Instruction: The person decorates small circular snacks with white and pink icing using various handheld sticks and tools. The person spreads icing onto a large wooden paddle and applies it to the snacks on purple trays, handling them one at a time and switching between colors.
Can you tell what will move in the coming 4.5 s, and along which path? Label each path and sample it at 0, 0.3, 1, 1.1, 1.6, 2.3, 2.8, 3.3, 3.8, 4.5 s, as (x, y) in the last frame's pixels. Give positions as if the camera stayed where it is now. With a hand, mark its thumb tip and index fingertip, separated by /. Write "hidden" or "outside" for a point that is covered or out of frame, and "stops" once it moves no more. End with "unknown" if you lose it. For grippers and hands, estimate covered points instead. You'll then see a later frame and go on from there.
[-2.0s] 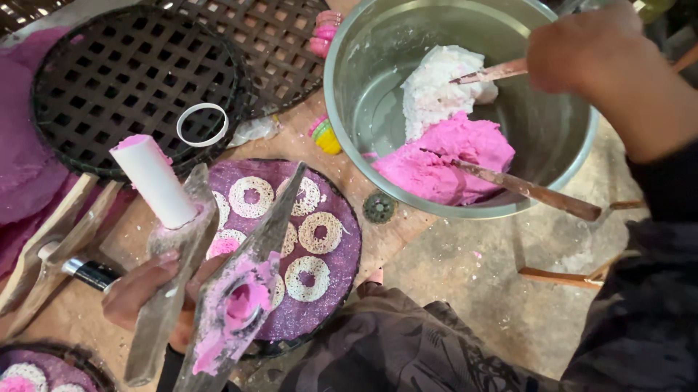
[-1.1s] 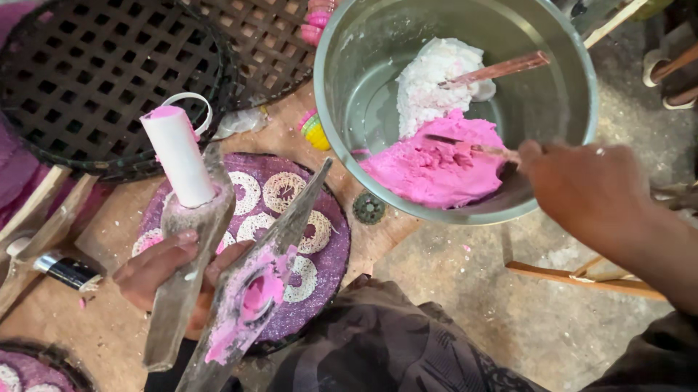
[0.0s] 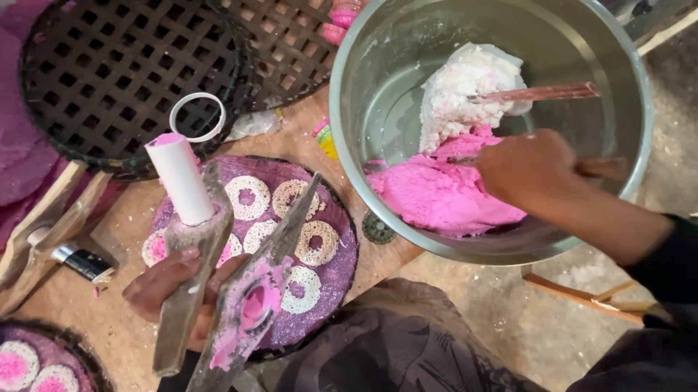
wooden press handle with white plunger: (199, 226) (190, 234) (213, 218) (212, 217) (215, 173) (180, 160) (148, 150) (160, 143) (173, 155) (342, 287)
wooden press handle with red barrel: (254, 303) (247, 304) (267, 289) (268, 287) (290, 223) (253, 198) (237, 172) (248, 181) (109, 229) (210, 240)
wooden-handled knife with pink-smeared blade: (534, 164) (479, 164) (479, 173) (471, 156) (494, 177) (421, 258) (324, 210) (354, 207) (539, 164) (508, 157)
left hand: (214, 270)/(180, 259) (207, 270)/(173, 263) (235, 252)/(203, 247) (239, 249)/(206, 246) (271, 189)/(257, 193) (251, 173)/(208, 156) (247, 154)/(208, 140) (240, 159)/(202, 139) (168, 215)/(150, 169) (238, 255)/(248, 221)
right hand: (494, 168)/(501, 175) (447, 171)/(456, 175) (440, 175)/(450, 182) (436, 162)/(442, 166) (526, 184)/(518, 172) (439, 257)/(432, 234) (368, 245)/(357, 211) (383, 223)/(375, 197) (558, 177)/(555, 163) (379, 230)/(303, 305)

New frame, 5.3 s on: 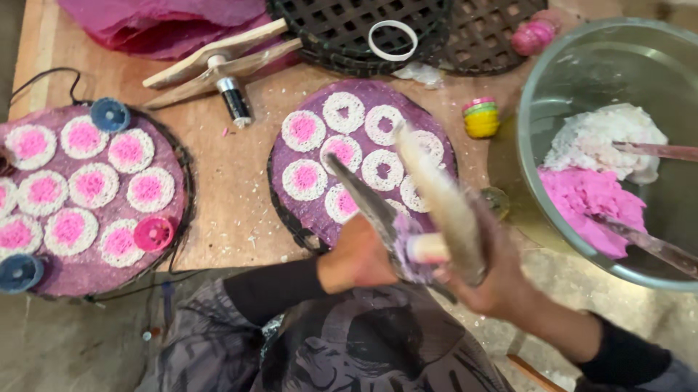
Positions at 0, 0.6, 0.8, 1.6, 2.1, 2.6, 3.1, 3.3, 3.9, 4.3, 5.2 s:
wooden press handle with white plunger: (449, 223) (478, 182) (490, 163) (406, 151) (409, 193) (395, 199) (426, 187) (473, 184) (472, 166) (412, 176) (355, 197)
wooden press handle with red barrel: (395, 234) (422, 179) (432, 157) (359, 165) (370, 206) (357, 209) (389, 199) (422, 199) (423, 185) (376, 194) (336, 214)
left hand: (422, 276)/(415, 240) (299, 208)/(269, 195) (288, 225)/(269, 226) (184, 83)/(247, 39) (280, 135)/(308, 147) (286, 144)/(306, 161) (268, 128)/(310, 123) (282, 187)/(262, 170) (271, 199)/(256, 186) (232, 120)/(263, 97) (242, 153)/(263, 175)
right hand: (435, 272)/(474, 192) (469, 244)/(421, 209) (480, 232)/(434, 192) (456, 197)/(437, 181) (473, 216)/(465, 227) (449, 224)/(452, 224) (452, 226)/(443, 213) (480, 233)/(445, 211) (486, 206)/(463, 192) (461, 216)/(436, 198) (418, 210)/(432, 221)

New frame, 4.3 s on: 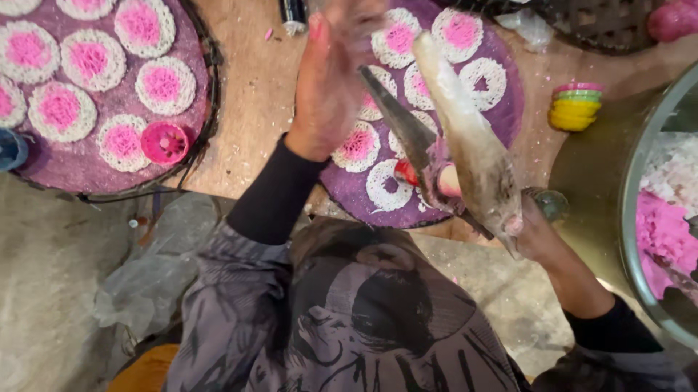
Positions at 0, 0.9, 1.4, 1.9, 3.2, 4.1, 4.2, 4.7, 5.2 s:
wooden press handle with white plunger: (477, 158) (411, 166) (387, 131) (361, 119) (450, 120) (489, 176) (490, 178) (499, 176) (537, 230)
wooden press handle with red barrel: (428, 163) (383, 177) (347, 139) (327, 133) (412, 120) (458, 174) (459, 176) (464, 156) (499, 204)
left hand: (319, 34)/(362, 9) (302, 74)/(321, 112) (211, 17)/(266, 64) (206, 34)/(242, 74) (361, 1)/(369, 48) (436, 62)/(434, 102) (434, 65)/(433, 103) (454, 146)/(518, 107) (500, 214)/(515, 185)
right hand: (518, 223)/(490, 189) (468, 197)/(474, 210) (452, 167)/(447, 179) (414, 145)/(427, 164) (484, 157)/(494, 170) (511, 214)/(512, 232) (513, 213)/(512, 236) (526, 226)/(518, 219) (687, 132)/outside

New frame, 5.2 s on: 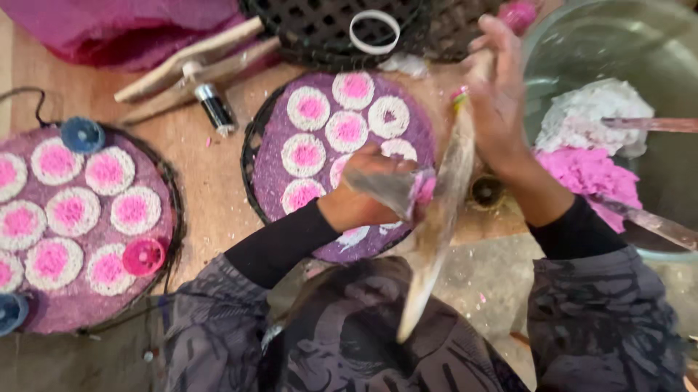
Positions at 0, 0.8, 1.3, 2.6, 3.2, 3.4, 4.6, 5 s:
wooden press handle with white plunger: (445, 201) (508, 199) (579, 149) (434, 214) (380, 133) (363, 125) (365, 89) (393, 82)
wooden press handle with red barrel: (406, 194) (384, 205) (406, 201) (331, 136) (257, 143) (243, 152) (338, 171) (414, 161)
wooden-handled knife with pink-smeared blade: (649, 223) (649, 223) (649, 223) (649, 223) (649, 223) (649, 223) (586, 241) (634, 262)
left hand: (412, 202)/(409, 174) (391, 231)/(398, 202) (430, 235)/(435, 206) (357, 151)/(354, 138) (295, 148)/(294, 119) (275, 142)/(272, 114) (318, 130)/(307, 101) (404, 110)/(384, 85)
right hand: (462, 84)/(468, 46) (481, 199)/(494, 176) outside (445, 221)/(440, 207) (554, 159)/(568, 151) (579, 156)/(596, 148) (555, 206)/(564, 211) (592, 223)/(591, 220)

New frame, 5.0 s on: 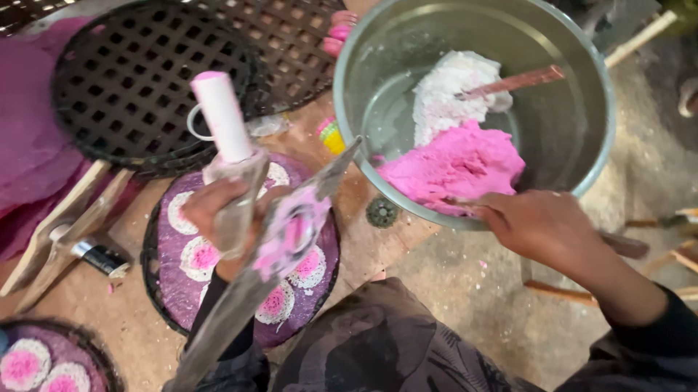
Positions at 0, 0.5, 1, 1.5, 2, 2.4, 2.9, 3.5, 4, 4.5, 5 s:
wooden press handle with white plunger: (238, 174) (278, 155) (215, 133) (185, 135) (322, 236) (370, 219) (328, 230) (341, 147) (372, 115) (399, 199) (328, 209)
wooden press handle with red barrel: (292, 231) (335, 210) (276, 167) (231, 175) (191, 211) (176, 211) (290, 272) (312, 186) (346, 123) (364, 209) (306, 238)
wooden-handled knife with pink-smeared blade: (545, 223) (490, 197) (419, 176) (484, 165) (547, 146) stops
round woven tray with purple liner and snacks: (242, 245) (242, 245) (242, 245) (242, 245) (242, 245) (242, 245) (242, 245) (242, 245) (280, 222) (278, 241) (233, 253)
left hand: (262, 192)/(231, 180) (330, 167)/(319, 161) (290, 147)/(280, 142) (226, 173)/(224, 153) (265, 164)/(264, 133) (237, 203)/(231, 181) (327, 279)/(313, 254) (219, 282)/(177, 278) (220, 283)/(197, 283) (179, 245)/(165, 242) (113, 230)/(177, 174)
right hand: (483, 212)/(486, 206) (428, 205)/(426, 189) (423, 204)/(425, 194) (491, 193)/(485, 184) (428, 191)/(421, 153) (413, 205)/(353, 220) (349, 274)/(345, 201) (355, 221)/(344, 199) (368, 163)/(354, 163) (389, 268)/(383, 261) (373, 240)/(373, 244)

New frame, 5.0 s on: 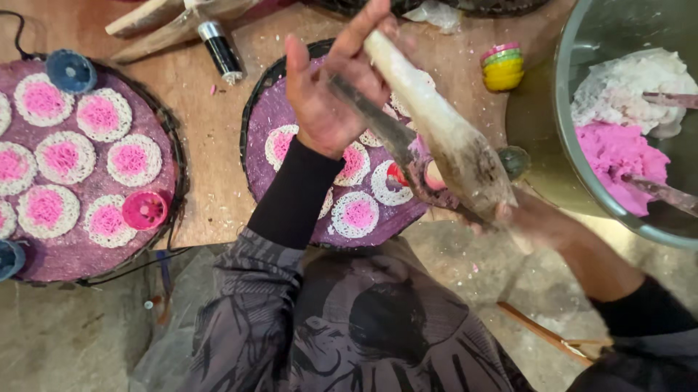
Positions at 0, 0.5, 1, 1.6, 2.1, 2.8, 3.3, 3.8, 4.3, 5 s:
wooden press handle with white plunger: (458, 147) (423, 155) (417, 156) (455, 122) (442, 120) (513, 53) outside outside stops
wooden press handle with red barrel: (412, 163) (392, 165) (387, 164) (415, 127) (409, 125) (475, 52) outside outside outside hidden
round woven tray with purple liner and snacks: (340, 147) (340, 147) (340, 147) (340, 147) (340, 147) (340, 147) (340, 147) (366, 162) (372, 180) (234, 227)
left hand: (287, 38)/(386, 12) (314, 71)/(332, 108) (309, 79)/(324, 112) (339, 18)/(358, 62) (348, 26)/(359, 62) (289, 16)/(319, 30) (288, 246)/(281, 238) (280, 202)/(250, 182) (271, 185)/(260, 189) (88, 284)/(104, 266)
right hand: (488, 202)/(462, 205) (464, 184)/(464, 196) (455, 184)/(471, 195) (500, 146)/(493, 169) (479, 140)/(480, 163) (501, 129)/(505, 107) outside (470, 129)/(481, 111) (472, 135)/(460, 135) (387, 130)/(376, 131)

